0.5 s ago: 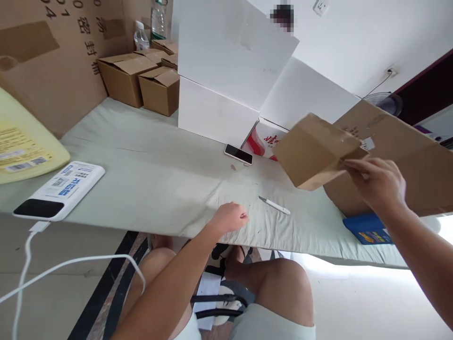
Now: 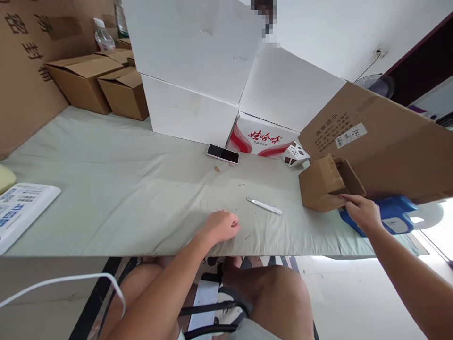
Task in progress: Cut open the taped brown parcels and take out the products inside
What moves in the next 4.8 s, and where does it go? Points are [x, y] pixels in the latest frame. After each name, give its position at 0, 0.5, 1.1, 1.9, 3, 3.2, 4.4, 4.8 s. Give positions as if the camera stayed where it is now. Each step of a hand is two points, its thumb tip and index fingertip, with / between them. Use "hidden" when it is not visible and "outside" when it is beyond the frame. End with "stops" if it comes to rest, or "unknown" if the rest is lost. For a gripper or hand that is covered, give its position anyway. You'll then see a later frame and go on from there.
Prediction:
long taped brown parcel: [125, 93] [125, 93] [125, 93] [121, 102] [166, 166] [203, 206] [244, 212] [248, 210]
white utility knife: [265, 206] [265, 206] [265, 206] [265, 206] [265, 206] [268, 206] [312, 206] [271, 220]
left hand: [231, 228]/[227, 227] [231, 226]/[225, 231] [227, 235]/[221, 244] [170, 234]/[149, 242] [100, 203]/[99, 224] [135, 202]/[142, 193] [216, 211]/[213, 197] [218, 212]/[215, 199]

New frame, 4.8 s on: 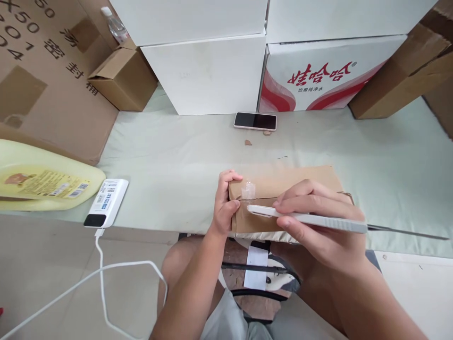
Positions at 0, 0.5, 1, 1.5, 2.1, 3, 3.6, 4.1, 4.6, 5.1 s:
long taped brown parcel: [287, 194] [298, 206] [299, 203] [296, 202] [295, 203] [294, 203] [298, 202] [294, 203] [290, 206] [294, 208]
white utility knife: [326, 221] [316, 203] [308, 206] [316, 257] [339, 263] [375, 233] [318, 242] [316, 235] [327, 230] [345, 233]
right hand: [274, 214]/[278, 218] [318, 206]/[275, 182] [313, 195]/[288, 194] [296, 205]/[298, 204] [300, 207]/[305, 206] [319, 207]/[292, 204] [270, 221]/[267, 219] [268, 216]/[269, 219] [274, 210]/[277, 219] [289, 209]/[292, 218]

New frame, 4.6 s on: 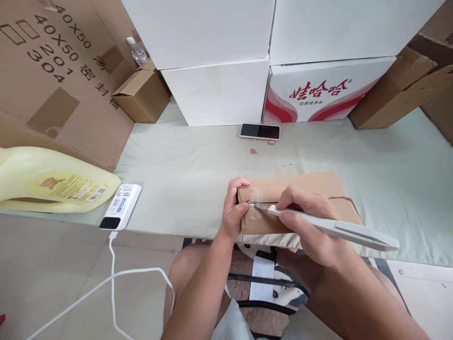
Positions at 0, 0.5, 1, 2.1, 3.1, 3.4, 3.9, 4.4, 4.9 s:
long taped brown parcel: [297, 201] [297, 201] [289, 201] [301, 207] [286, 212] [292, 213] [297, 237] [295, 231] [299, 225]
white utility knife: [331, 229] [348, 231] [404, 260] [333, 179] stops
yellow snack box: hidden hidden hidden hidden [279, 233] [279, 233] [279, 233] [276, 220] [274, 209]
left hand: [249, 204]/[247, 186] [248, 202]/[247, 186] [248, 201]/[245, 185] [246, 199]/[247, 185] [237, 202]/[252, 219] [234, 208]/[232, 214] [232, 209]/[231, 216] [228, 210]/[227, 220] [227, 210]/[226, 220]
right hand: [282, 210]/[285, 219] [296, 210]/[299, 219] [346, 217]/[339, 218] [369, 203]/[351, 214] [353, 247]/[309, 233] [397, 244]/[347, 238] [341, 280]/[319, 276] [287, 233]/[284, 214] [282, 225]/[278, 209]

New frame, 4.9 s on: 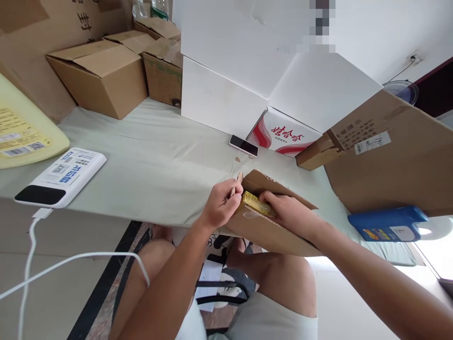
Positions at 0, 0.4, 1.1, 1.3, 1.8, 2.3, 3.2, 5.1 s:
long taped brown parcel: [273, 217] [272, 219] [272, 216] [270, 213] [262, 209] [229, 171] [226, 162] [226, 162]
yellow snack box: [258, 204] [259, 207] [258, 207] [261, 208] [292, 211] [278, 212] [259, 214] [300, 223]
left hand: [239, 194]/[235, 202] [239, 194]/[234, 203] [239, 194]/[234, 203] [241, 194]/[233, 202] [235, 190]/[226, 200] [200, 179]/[201, 188] [261, 205]/[249, 205] [284, 216]/[266, 223]
right hand: [264, 215]/[260, 205] [268, 220]/[261, 201] [265, 220]/[261, 200] [269, 219]/[265, 205] [304, 224]/[296, 210] unknown

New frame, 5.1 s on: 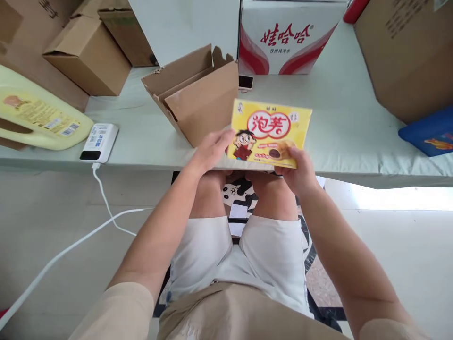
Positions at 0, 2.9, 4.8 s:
long taped brown parcel: [195, 96] hidden [345, 41]
left hand: [236, 125]/[231, 142] [222, 156]/[221, 164] unknown

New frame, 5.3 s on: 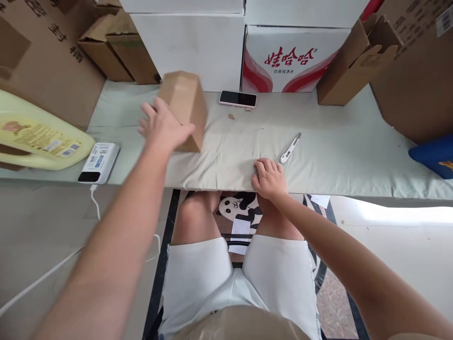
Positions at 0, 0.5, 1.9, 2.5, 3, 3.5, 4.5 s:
white utility knife: [290, 148] [290, 148] [242, 107] [233, 123] [232, 124] [232, 130] [239, 119]
taped brown parcel: [183, 110] [237, 140] [241, 140] [242, 143] [242, 141] [243, 142] [240, 141]
left hand: [190, 129]/[162, 107] [220, 163]/[207, 146] [221, 165]/[208, 146] [221, 166]/[210, 149] stops
right hand: [255, 174]/[253, 168] [255, 175]/[255, 171] [214, 96]/[219, 109] [212, 129]/[213, 129] [210, 127]/[210, 133] [212, 139]/[206, 139] [216, 123]/[214, 129]

